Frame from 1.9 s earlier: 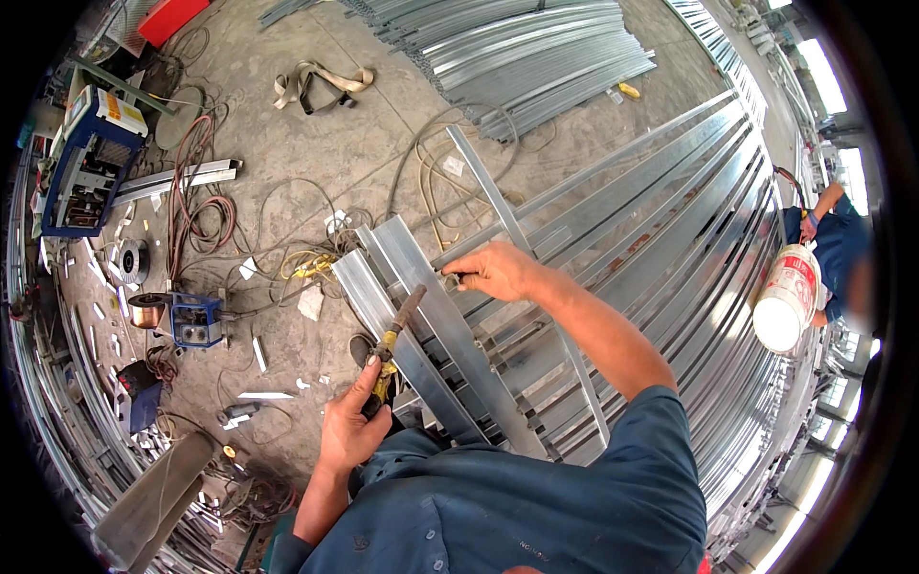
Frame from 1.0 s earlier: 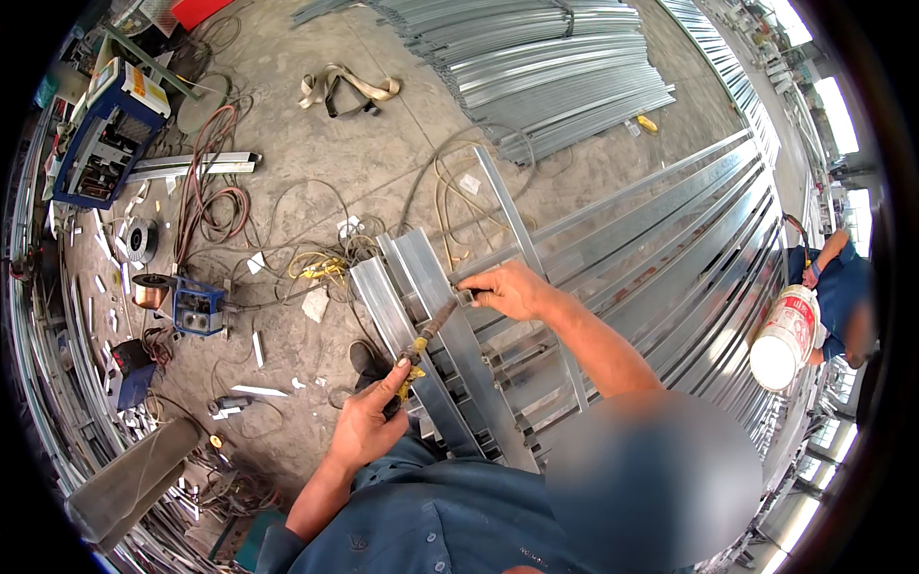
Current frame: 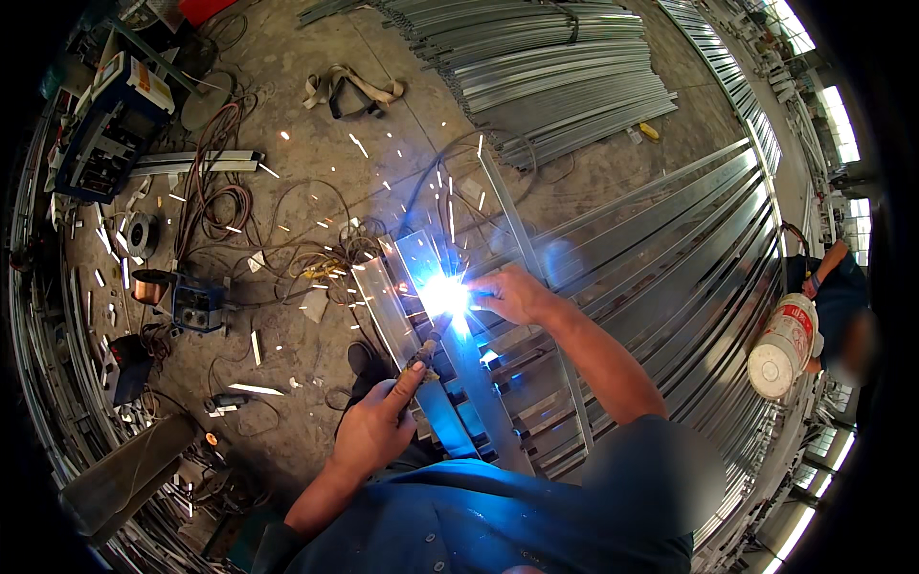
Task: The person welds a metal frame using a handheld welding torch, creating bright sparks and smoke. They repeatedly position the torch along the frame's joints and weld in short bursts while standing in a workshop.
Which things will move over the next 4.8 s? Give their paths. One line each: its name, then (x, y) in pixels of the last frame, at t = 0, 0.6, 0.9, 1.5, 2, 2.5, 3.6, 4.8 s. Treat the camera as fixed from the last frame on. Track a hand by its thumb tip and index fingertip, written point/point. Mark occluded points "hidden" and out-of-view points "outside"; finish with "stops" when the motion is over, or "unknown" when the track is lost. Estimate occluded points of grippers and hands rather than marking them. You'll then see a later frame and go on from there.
welding torch with yellow tape: (422, 354) (417, 357) (423, 357) (424, 357) (425, 359) (365, 346) (361, 335) (359, 339)
left hand: (406, 415)/(420, 364) (400, 418)/(409, 368) (404, 419)/(417, 368) (407, 415)/(417, 367) (408, 419)/(419, 373) (367, 406)/(356, 356) (363, 396)/(352, 343) (363, 397)/(350, 347)
right hand: (475, 302)/(468, 285) (475, 305)/(462, 288) (475, 306)/(462, 288) (479, 306)/(473, 291) (473, 305)/(461, 290) (556, 276)/(568, 251) (449, 269)/(452, 253) (452, 278)/(446, 264)

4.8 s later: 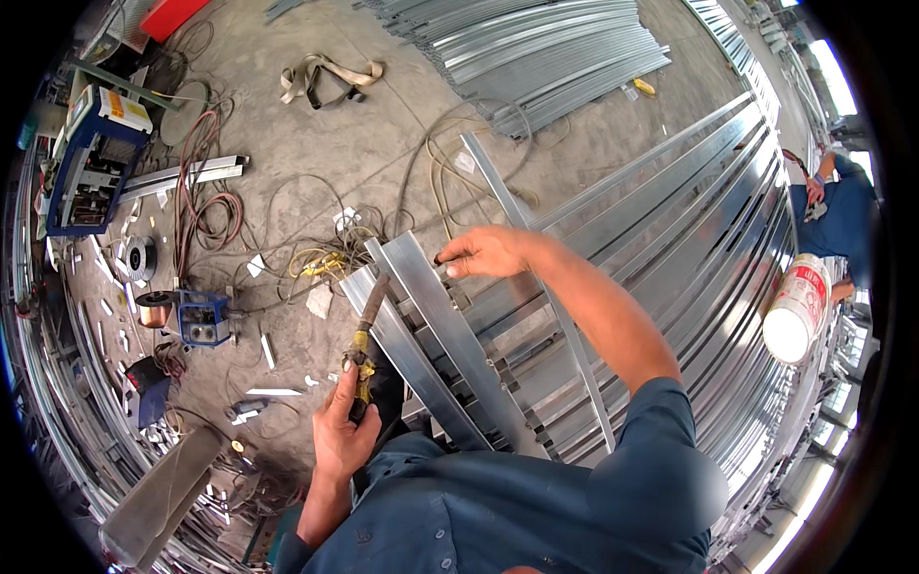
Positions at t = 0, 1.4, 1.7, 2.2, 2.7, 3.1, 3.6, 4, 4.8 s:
welding torch with yellow tape: (358, 352) (397, 336) (397, 332) (404, 335) (398, 340) (408, 340) (409, 339) (410, 342) (346, 355)
left hand: (369, 409)/(350, 361) (394, 398)/(386, 344) (396, 400)/(387, 345) (399, 403)/(402, 346) (395, 409)/(389, 353) (400, 407)/(400, 351) (401, 406)/(400, 349) (403, 407)/(408, 353) (364, 416)/(336, 366)
right hand: (449, 275)/(442, 258) (453, 275)/(445, 258) (456, 279)/(448, 266) (455, 270)/(445, 265) (451, 272)/(444, 266) (453, 273)/(440, 259) (466, 268)/(447, 251) (499, 227)/(461, 220) (459, 272)/(445, 252)

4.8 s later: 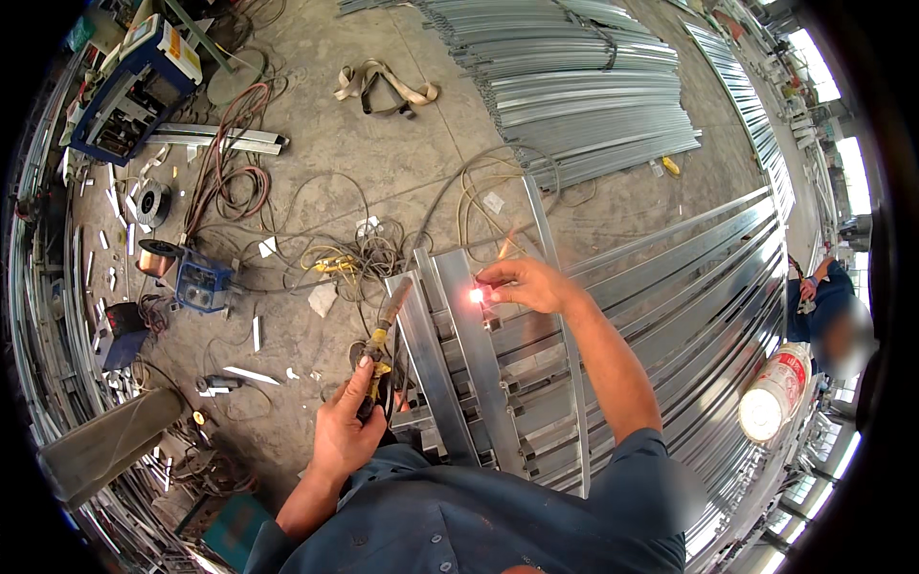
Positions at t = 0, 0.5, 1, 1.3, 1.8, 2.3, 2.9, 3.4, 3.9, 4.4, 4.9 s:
welding torch with yellow tape: (375, 349) (358, 354) (331, 375) (311, 365) (269, 345) (190, 393) (224, 383) (245, 362) (289, 486) (273, 504) (319, 500)
left hand: (376, 411)/(364, 357) (364, 416)/(348, 363) (345, 429)/(322, 383) (327, 424)/(304, 377) (285, 407)/(258, 353) (219, 420)/(182, 387) (259, 425)/(217, 384) (276, 420)/(237, 367) (295, 502)/(275, 493) (265, 526)/(259, 505) (242, 486)/(262, 480)
right hand: (491, 298)/(479, 277) (497, 293)/(483, 276) (507, 350)/(510, 333) (435, 453)/(440, 430) (402, 463)/(412, 441) (399, 463)/(409, 440) (426, 450)/(432, 429) (418, 447)/(430, 428) (312, 491)/(309, 456) (271, 507)/(264, 481) (286, 523)/(298, 510)

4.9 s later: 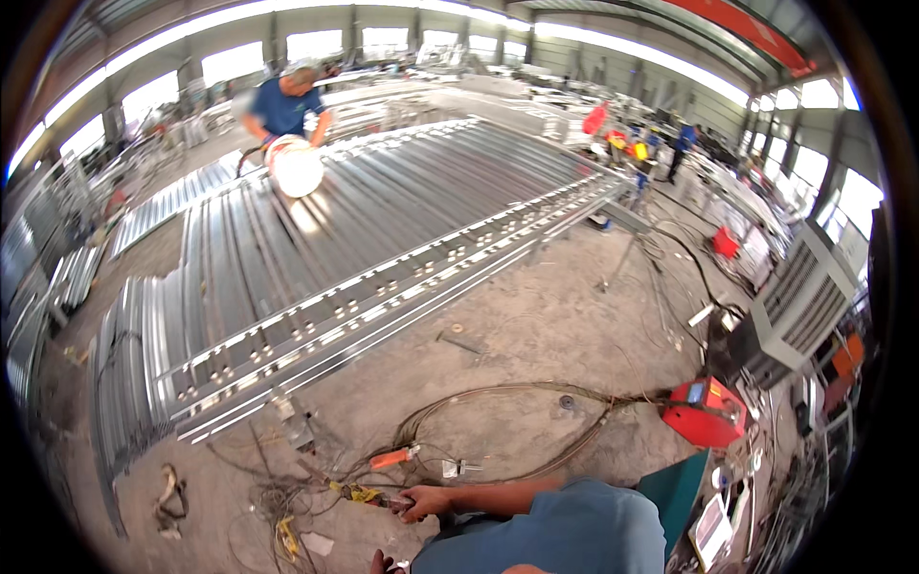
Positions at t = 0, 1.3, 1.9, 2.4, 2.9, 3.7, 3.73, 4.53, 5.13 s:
welding torch with yellow tape: (368, 495) hidden (330, 479) (312, 540) (310, 567) outside outside outside (140, 509)
left hand: (400, 569)/(376, 549) (380, 484)/(400, 493) (365, 489)/(365, 489) (352, 536)/(357, 538) (333, 560)/(340, 560) outside outside outside (168, 508)/(160, 507)
right hand: (401, 521)/(396, 513) (427, 485)/(409, 473) (430, 472)/(432, 479) (423, 493)/(433, 494) (419, 491)/(432, 490) (396, 502)/(412, 500) (393, 504)/(409, 502) (340, 525)/(344, 520) (283, 463)/(292, 463)

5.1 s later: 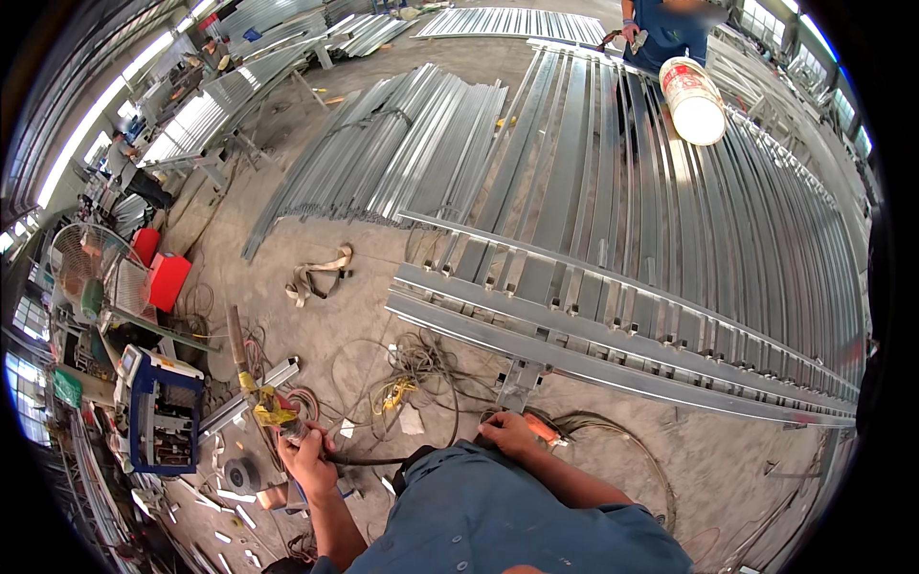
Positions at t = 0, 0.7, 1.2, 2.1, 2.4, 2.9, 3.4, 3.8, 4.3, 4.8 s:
welding torch with yellow tape: (270, 408) (274, 297) (279, 267) (347, 167) (390, 211) (411, 233) (413, 239) (413, 238) (412, 243) (409, 226)
left hand: (311, 432)/(302, 416) (304, 333)/(301, 320) (295, 295)/(293, 283) (339, 182)/(345, 153) (371, 213)/(403, 205) (394, 232)/(429, 234) (394, 236)/(429, 241) (394, 235)/(430, 240) (394, 241)/(430, 244) (390, 224)/(425, 227)
right hand: (479, 429)/(484, 429) (573, 396)/(572, 396) (628, 386)/(619, 391) (553, 463)/(538, 466) (486, 455)/(482, 462) (463, 440)/(471, 451) (456, 430)/(467, 442) (456, 424)/(467, 436) stops

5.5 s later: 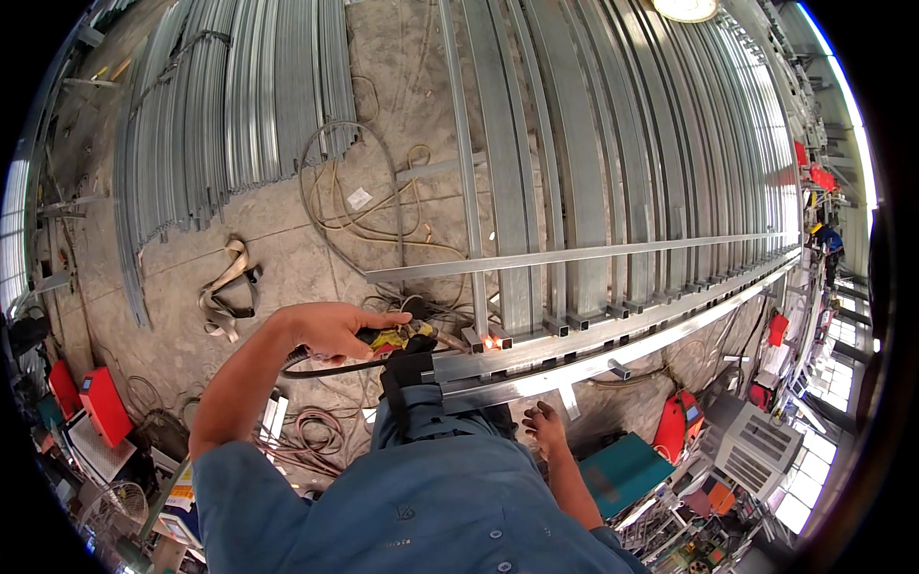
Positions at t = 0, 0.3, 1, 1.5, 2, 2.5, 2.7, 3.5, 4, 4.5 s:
welding torch with yellow tape: (391, 339) (392, 336) (389, 338) (471, 327) (493, 322) (492, 315) (490, 326) (529, 292) (539, 292) (546, 307)
left hand: (367, 358)/(405, 316) (370, 358)/(408, 317) (365, 359)/(402, 310) (452, 351)/(480, 303) (476, 344)/(505, 301) (473, 334)/(504, 295) (470, 347)/(497, 304) (513, 308)/(535, 277) (521, 307)/(548, 279) (538, 337)/(542, 285)
right hand: (533, 410)/(538, 403) (531, 411)/(536, 405) (528, 413)/(532, 406) (524, 419)/(528, 414) (518, 426)/(521, 421) (521, 423)/(522, 417) (518, 423)/(521, 417) (520, 427)/(521, 422) (518, 424)/(521, 419) (529, 396)/(530, 391)

